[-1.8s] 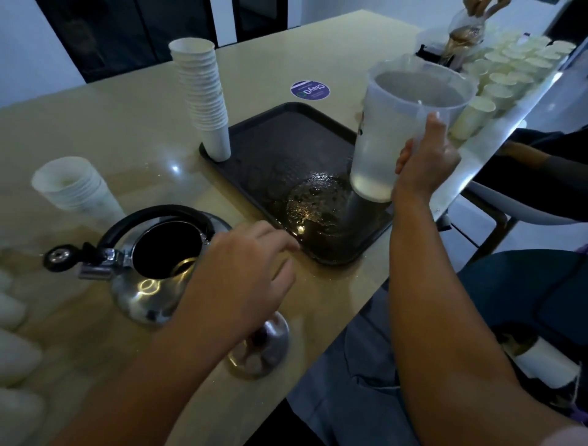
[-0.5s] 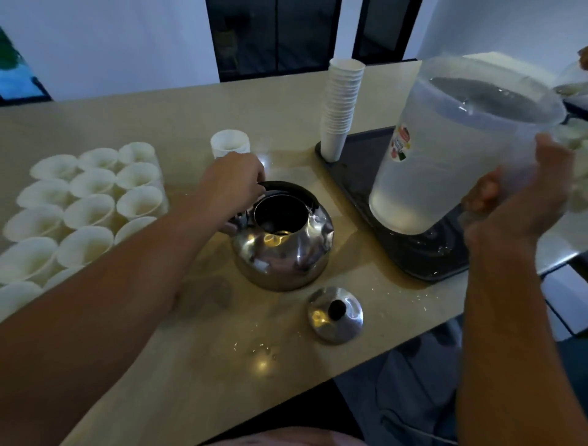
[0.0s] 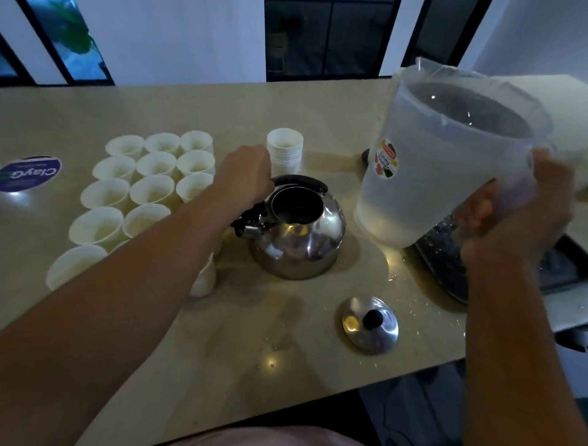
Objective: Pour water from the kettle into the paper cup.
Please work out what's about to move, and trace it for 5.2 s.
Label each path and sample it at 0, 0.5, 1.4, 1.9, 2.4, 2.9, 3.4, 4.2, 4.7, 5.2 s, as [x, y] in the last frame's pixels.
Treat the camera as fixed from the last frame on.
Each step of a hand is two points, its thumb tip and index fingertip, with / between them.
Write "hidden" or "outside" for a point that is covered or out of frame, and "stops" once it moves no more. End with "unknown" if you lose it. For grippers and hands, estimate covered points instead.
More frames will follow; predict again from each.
clear plastic pitcher: hidden [397, 167] [372, 202] stops
steel kettle with black handle: [296, 230] [284, 209] stops
left hand: [268, 182]/[264, 176] [254, 166]/[250, 161] [260, 168]/[251, 162] [260, 168]/[251, 162] [260, 169]/[251, 163] stops

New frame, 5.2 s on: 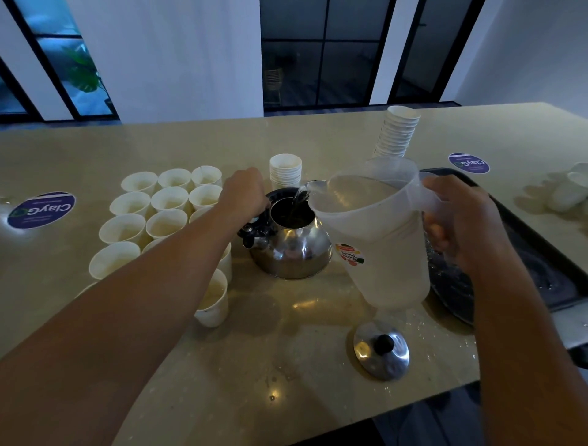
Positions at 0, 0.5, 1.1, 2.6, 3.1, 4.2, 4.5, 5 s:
right hand: [425, 177]/[414, 199] [423, 175]/[408, 195] [414, 175]/[401, 191] [394, 163]/[393, 187] [389, 161]/[391, 190] [382, 151]/[386, 180] [381, 150]/[387, 180] [399, 159]/[397, 186]

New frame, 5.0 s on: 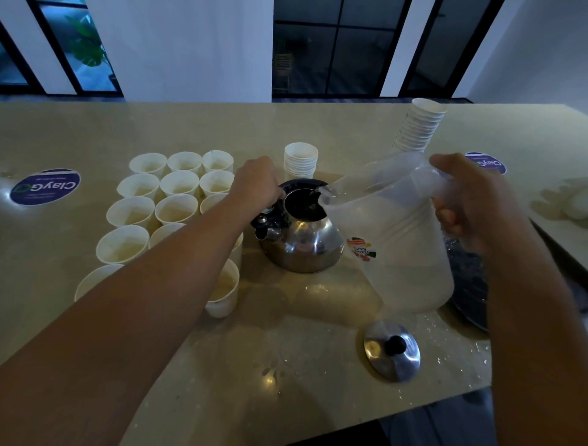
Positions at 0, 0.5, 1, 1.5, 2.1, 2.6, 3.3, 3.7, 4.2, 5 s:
clear plastic pitcher: [392, 234] [417, 200] [515, 203] [529, 227] [499, 221] stops
steel kettle with black handle: [300, 230] [304, 229] [301, 228] [303, 228] [305, 228] [304, 228] [305, 232] [305, 232] [305, 232] [327, 257]
steel kettle lid with black knob: [392, 350] [392, 350] [392, 350] [392, 350] [392, 350] [391, 356] [311, 206] [307, 203] [307, 205] [329, 229]
left hand: [286, 194]/[272, 186] [284, 193]/[272, 187] [284, 195]/[270, 188] [284, 194]/[275, 190] [286, 192]/[276, 190] [286, 194]/[274, 189] [287, 196]/[273, 186] [285, 194]/[272, 184] [288, 195]/[272, 183] [294, 208]/[299, 204]
right hand: [434, 156]/[428, 184] [521, 158]/[475, 174] outside/[587, 224] outside/[573, 249] [494, 240]/[512, 249] [385, 365]/[380, 342] [314, 202]/[301, 193] [312, 206]/[296, 191] [310, 210]/[297, 197] [326, 231]/[322, 221]

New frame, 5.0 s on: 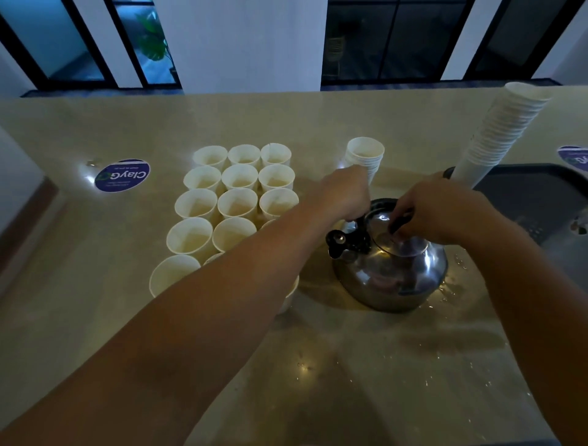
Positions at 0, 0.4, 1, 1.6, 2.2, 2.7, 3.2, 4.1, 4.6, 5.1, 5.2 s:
steel kettle with black handle: [390, 262] [401, 268] [402, 270] [395, 264] [408, 269] [458, 278] [473, 281] [447, 282] stops
steel kettle lid with black knob: [397, 234] [411, 243] [486, 256] stops
short stack of white paper cups: [363, 157] [363, 157] [363, 157] [363, 157] [363, 157] [363, 157] [364, 162] [393, 149] [335, 270] [306, 254] [300, 249]
left hand: [357, 207]/[362, 203] [394, 221]/[392, 209] [391, 215]/[405, 193] [350, 193]/[344, 168] [378, 234]/[395, 225] [388, 192]/[377, 164] [388, 184]/[334, 155] [421, 157]/[379, 124] [364, 274]/[315, 216] [338, 260]/[279, 195] [330, 255]/[274, 191]
right hand: [393, 235]/[388, 224] [417, 252]/[405, 223] [417, 196]/[413, 195] [368, 149]/[376, 133] [401, 226]/[429, 226] [461, 210]/[495, 237] [478, 205]/[493, 230] [459, 136]/[466, 113] [366, 203]/[349, 207] [338, 200]/[328, 202] [337, 197]/[324, 199]

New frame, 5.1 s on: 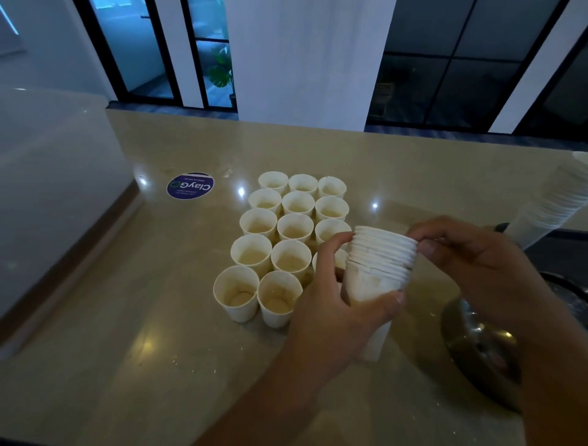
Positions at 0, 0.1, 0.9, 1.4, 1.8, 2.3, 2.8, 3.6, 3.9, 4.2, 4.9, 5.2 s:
steel kettle with black handle: [492, 345] [492, 345] [492, 345] [492, 345] [492, 345] [492, 345] [492, 345] [492, 345] [523, 342] [526, 342] [481, 244] [451, 221]
short stack of white paper cups: [377, 287] [372, 281] [368, 278] [389, 252] [415, 278] [403, 268] [416, 275] [444, 290] [430, 289] [423, 294] [412, 298] [412, 298]
white paper cup: hidden hidden [380, 214] [404, 178] [372, 196] [363, 204] stops
left hand: [407, 297]/[358, 230] [399, 292]/[353, 226] [390, 277]/[350, 225] [416, 295]/[364, 222] [436, 322]/[411, 243] [437, 318]/[402, 234] [453, 326]/[412, 242] [453, 314]/[451, 242] [436, 312]/[429, 257] [432, 321]/[425, 261] [396, 167]/[415, 158] [396, 152]/[413, 152]
right hand: [421, 244]/[403, 243] [422, 242]/[399, 240] [412, 208]/[404, 215] [426, 152]/[420, 144] [382, 199]/[376, 195] [374, 206]/[367, 203] [376, 207]/[368, 206] [483, 227]/[478, 222] [528, 285]/[538, 289] [539, 275]/[558, 302] [485, 184]/[497, 203] [444, 160]/[447, 160]

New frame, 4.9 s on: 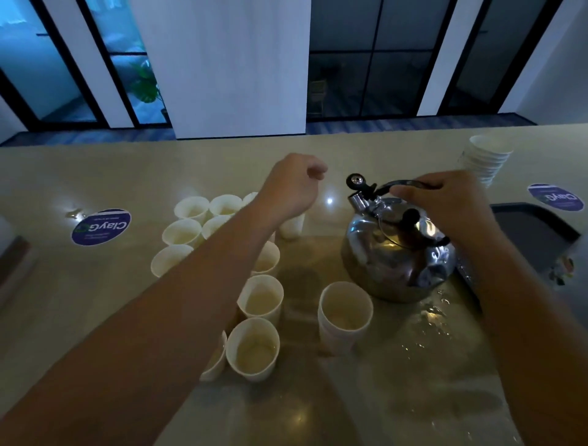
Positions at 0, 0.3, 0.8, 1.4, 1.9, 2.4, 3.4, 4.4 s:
steel kettle with black handle: [398, 248] [364, 224] [344, 217] [346, 214] [348, 211] [350, 215] [419, 278] [422, 308]
left hand: [306, 180]/[325, 166] [306, 163]/[324, 159] [295, 167]/[310, 166] [287, 172]/[304, 166] [281, 172]/[304, 165] [283, 173]/[305, 167] [380, 207]/[395, 195] [362, 363]/[346, 268]
right hand: [391, 186]/[406, 203] [350, 166]/[354, 165] [318, 167]/[325, 167] [310, 165]/[317, 162] [311, 162]/[318, 157] [312, 166]/[319, 160] [413, 206]/[420, 208] [389, 276]/[385, 268]

